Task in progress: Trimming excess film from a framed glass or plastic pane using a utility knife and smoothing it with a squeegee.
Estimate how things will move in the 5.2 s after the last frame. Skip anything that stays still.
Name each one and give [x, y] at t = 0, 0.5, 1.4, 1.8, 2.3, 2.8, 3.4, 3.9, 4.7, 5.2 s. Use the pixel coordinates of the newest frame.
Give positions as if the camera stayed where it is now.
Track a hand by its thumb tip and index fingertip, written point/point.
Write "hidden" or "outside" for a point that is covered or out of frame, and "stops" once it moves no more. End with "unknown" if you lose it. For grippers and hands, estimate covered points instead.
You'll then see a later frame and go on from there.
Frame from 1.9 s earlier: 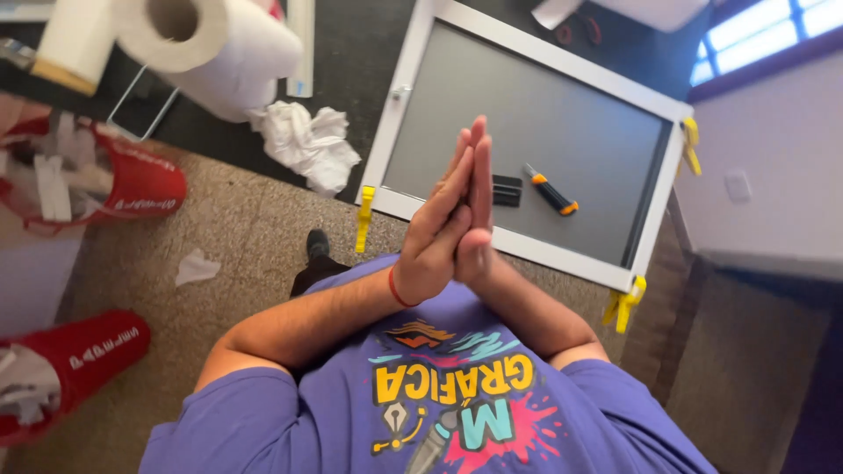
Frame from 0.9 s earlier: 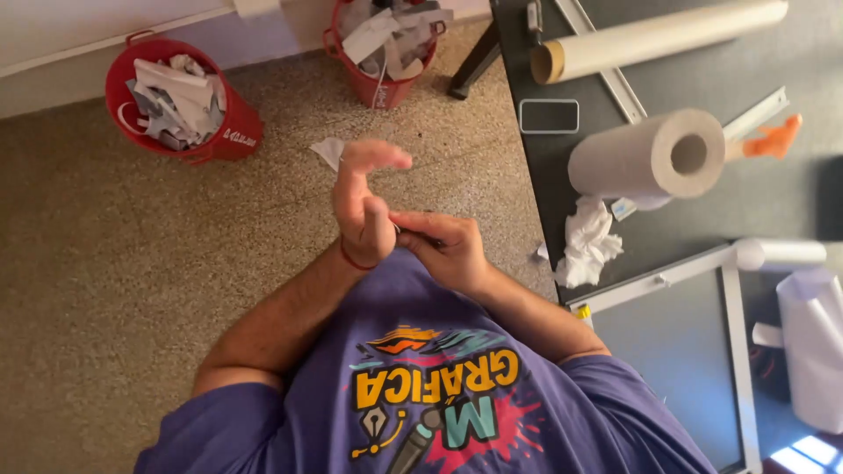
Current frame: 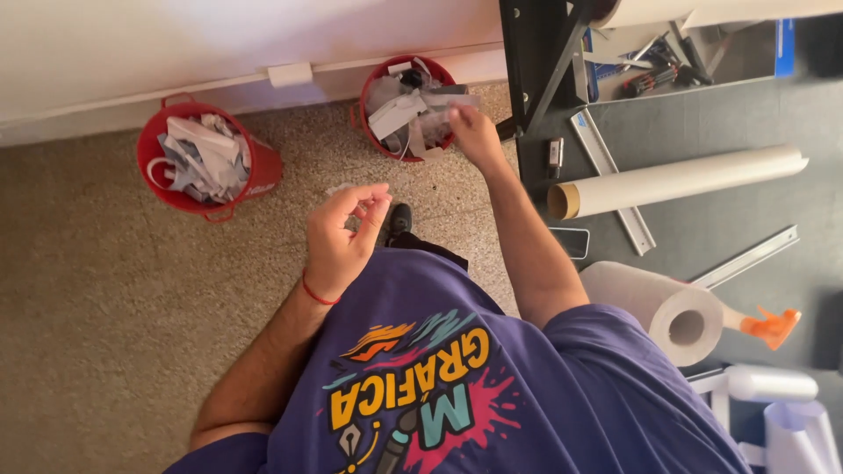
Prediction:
orange and black utility knife: [604, 170] [604, 170] [604, 170] [604, 170] [837, 69] [721, 81] [601, 112] [597, 113] [612, 115] [627, 116]
left hand: [385, 200]/[387, 186] [293, 206]/[288, 204] [551, 190]/[552, 175] [559, 164]/[548, 142] [606, 168]/[580, 147] [551, 147]/[525, 129] [551, 152]/[523, 104] [550, 153]/[532, 107] [551, 155]/[534, 108] [552, 152]/[538, 132]
right hand: [447, 111]/[449, 105] [342, 202]/[344, 191] [601, 238]/[601, 232] [646, 177]/[652, 165] [675, 142]/[686, 119] [641, 126]/[631, 111] [570, 139]/[561, 122] [567, 141]/[557, 125] [580, 141]/[561, 132] [593, 142]/[570, 137]

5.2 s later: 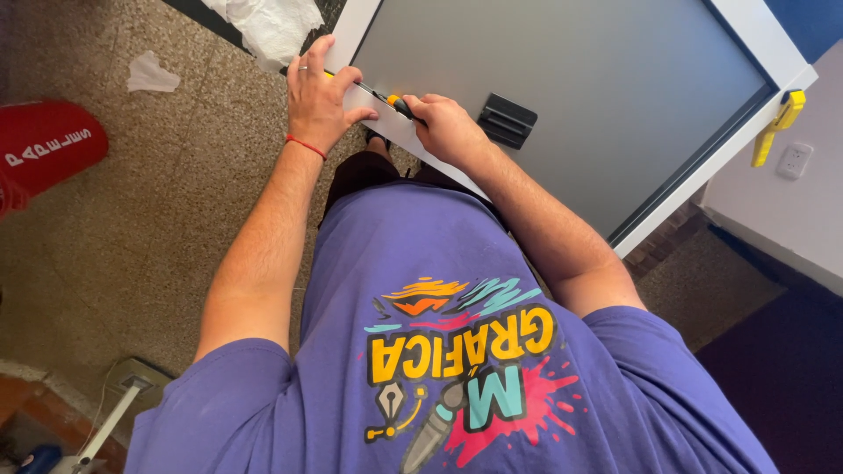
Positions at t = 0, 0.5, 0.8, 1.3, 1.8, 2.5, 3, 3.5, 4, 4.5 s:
orange and black utility knife: [404, 109] [419, 118] [429, 125] [447, 135] [465, 145] [495, 166] [515, 179] [533, 191] [546, 198] [556, 208]
left hand: [379, 117]/[356, 83] [376, 116]/[354, 82] [376, 117]/[352, 82] [374, 115]/[348, 78] [418, 157]/[419, 126] [442, 182]/[445, 145] [442, 178]/[453, 147] [461, 189]/[470, 157] [468, 193]/[481, 164] [469, 191]/[481, 166]
right hand: [424, 121]/[400, 104] [439, 130]/[413, 112] [447, 137]/[423, 120] [464, 146]/[440, 132] [472, 160]/[461, 141] [501, 178]/[491, 165] [520, 192]/[509, 175] [535, 204]/[525, 187] [549, 210]/[540, 194] [559, 219]/[550, 203]

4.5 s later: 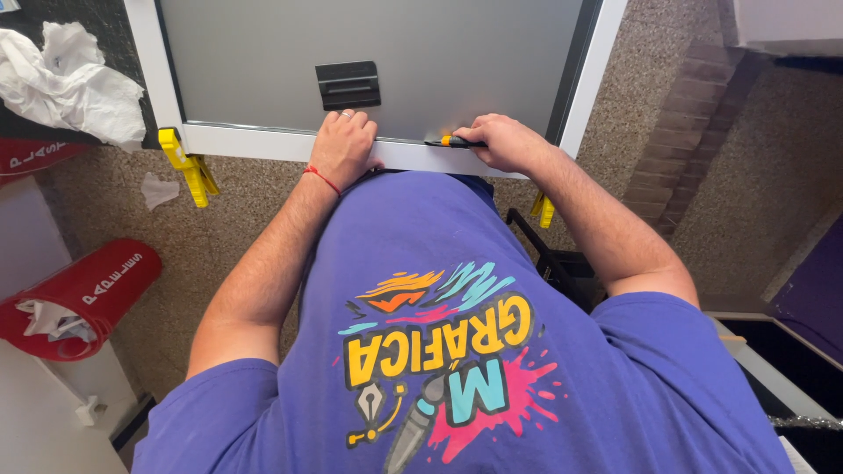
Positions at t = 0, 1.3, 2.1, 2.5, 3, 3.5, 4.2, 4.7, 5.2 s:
orange and black utility knife: [458, 141] [352, 138] [355, 140] [352, 139] [352, 137] [363, 126] [450, 139] [451, 143] [469, 145]
left hand: [377, 167]/[368, 137] [326, 147]/[312, 132] [323, 148]/[316, 133] [322, 148]/[316, 134] [319, 144]/[316, 135] [298, 126]/[308, 127] [378, 152]/[370, 147] [383, 147]/[375, 143] [382, 147]/[375, 143]
right hand: [473, 151]/[458, 139] [361, 148]/[345, 129] [368, 150]/[350, 130] [364, 149]/[347, 130] [367, 149]/[346, 128] [373, 141]/[357, 111] [454, 150]/[449, 132] [457, 154]/[453, 140] [478, 156]/[472, 142]

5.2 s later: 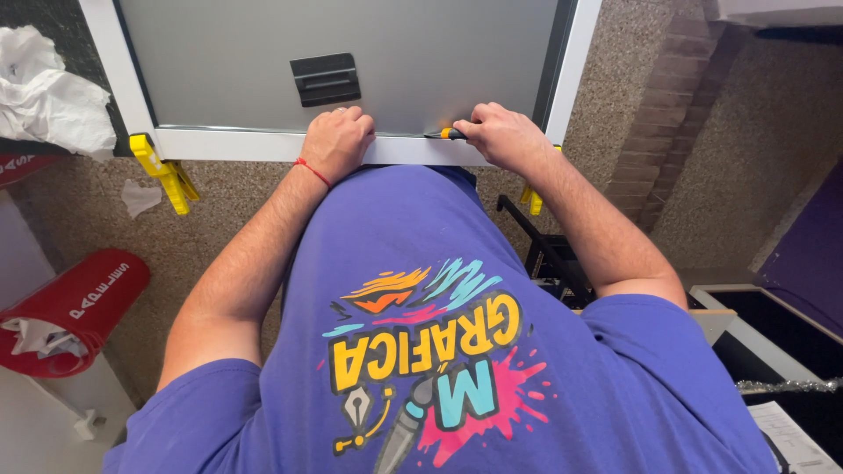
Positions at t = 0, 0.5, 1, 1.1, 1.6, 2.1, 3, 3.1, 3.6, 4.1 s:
orange and black utility knife: [458, 133] [478, 134] [493, 134] [498, 133] [516, 134] [529, 136] [561, 138] [565, 134] [470, 69] [465, 67]
long thin film strip: hidden hidden hidden hidden hidden hidden [415, 135] [419, 131] [147, 129] [68, 135]
left hand: [369, 139]/[362, 136] [369, 140]/[361, 136] [368, 140]/[359, 136] [367, 140]/[360, 136] [365, 140]/[358, 135] [363, 141]/[357, 135] [361, 136]/[355, 137] [354, 135]/[350, 136] [6, 54]/[21, 74] outside
right hand: [469, 143]/[462, 130] [489, 142]/[480, 131] [505, 140]/[496, 131] [510, 140]/[499, 132] [527, 141]/[519, 135] [545, 143]/[533, 137] [579, 143]/[560, 136] [583, 143]/[562, 132] [478, 86]/[467, 55] [335, 106]/[317, 54]

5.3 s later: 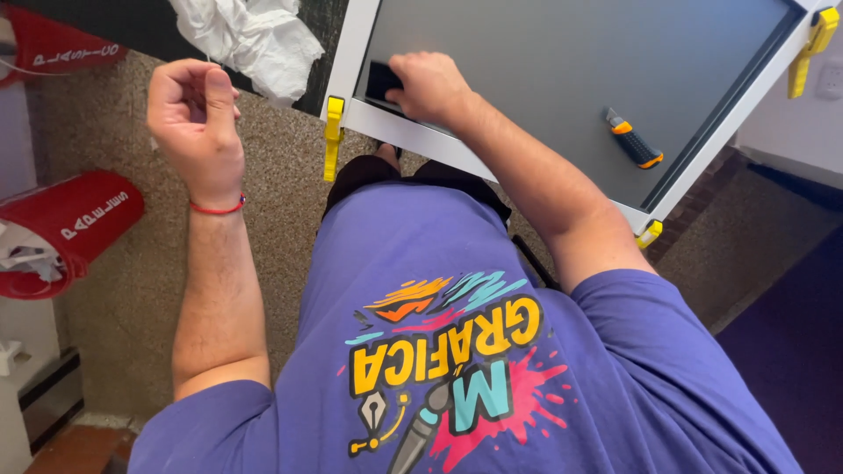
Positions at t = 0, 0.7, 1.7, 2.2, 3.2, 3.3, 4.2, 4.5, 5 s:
black squeegee: [383, 84] [462, 94] [482, 91] [502, 138] [610, 93] [619, 100] hidden hidden hidden
crumpled white paper towel: [253, 42] [253, 42] [253, 42] [253, 42] [253, 42] [253, 42] [253, 42] [253, 42] [626, 119]
long thin film strip: [208, 58] [274, 77] [341, 98] [349, 83] [175, 72] [212, 89] [466, 207] [496, 228] [483, 169]
left hand: [217, 67]/[217, 77] [282, 92]/[276, 99] [341, 104]/[336, 111] [349, 98]/[342, 103] [135, 121]/[131, 130] [167, 161]/[153, 160] [450, 202]/[453, 188] [507, 215]/[517, 163] [471, 196]/[464, 198]
right hand: [389, 95]/[403, 81] [472, 104]/[481, 89] [485, 104]/[493, 85] [504, 143]/[521, 138] [598, 101]/[630, 80] [564, 92]/[634, 25] [518, 205]/[511, 235] [540, 249]/[547, 267] [582, 159]/[631, 116]

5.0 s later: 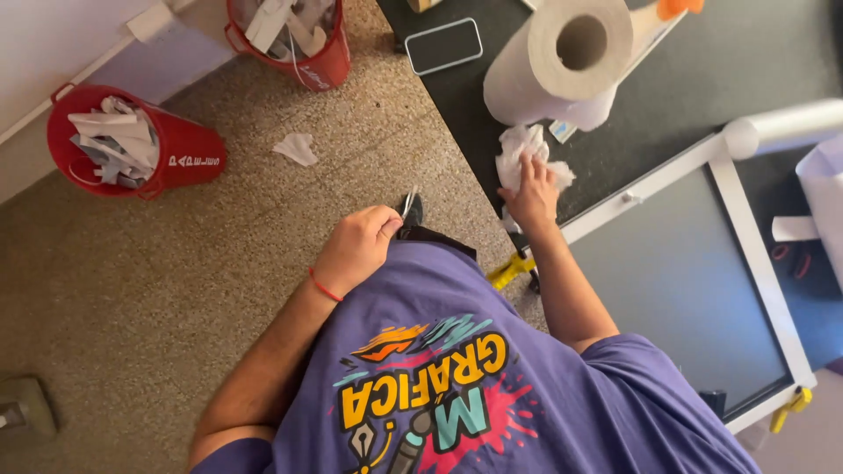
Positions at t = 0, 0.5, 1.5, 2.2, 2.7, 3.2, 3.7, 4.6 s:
black squeegee: [713, 402] [713, 402] [713, 402] [713, 402] [713, 402] [713, 402] [713, 402] [683, 129]
crumpled white paper towel: [529, 161] [366, 210] [82, 212] hidden hidden hidden hidden hidden
left hand: [402, 224]/[399, 227] [386, 230]/[391, 220] outside/[8, 185] outside [162, 227]/[180, 224] [330, 234]/[317, 231] [412, 185]/[389, 185] [463, 189]/[461, 181]
right hand: [497, 192]/[524, 156] [377, 251]/[374, 210] [89, 237]/[72, 187] outside/[10, 257] [187, 323]/[202, 299] [378, 327]/[380, 344] [488, 270]/[509, 249] [605, 137]/[603, 129]

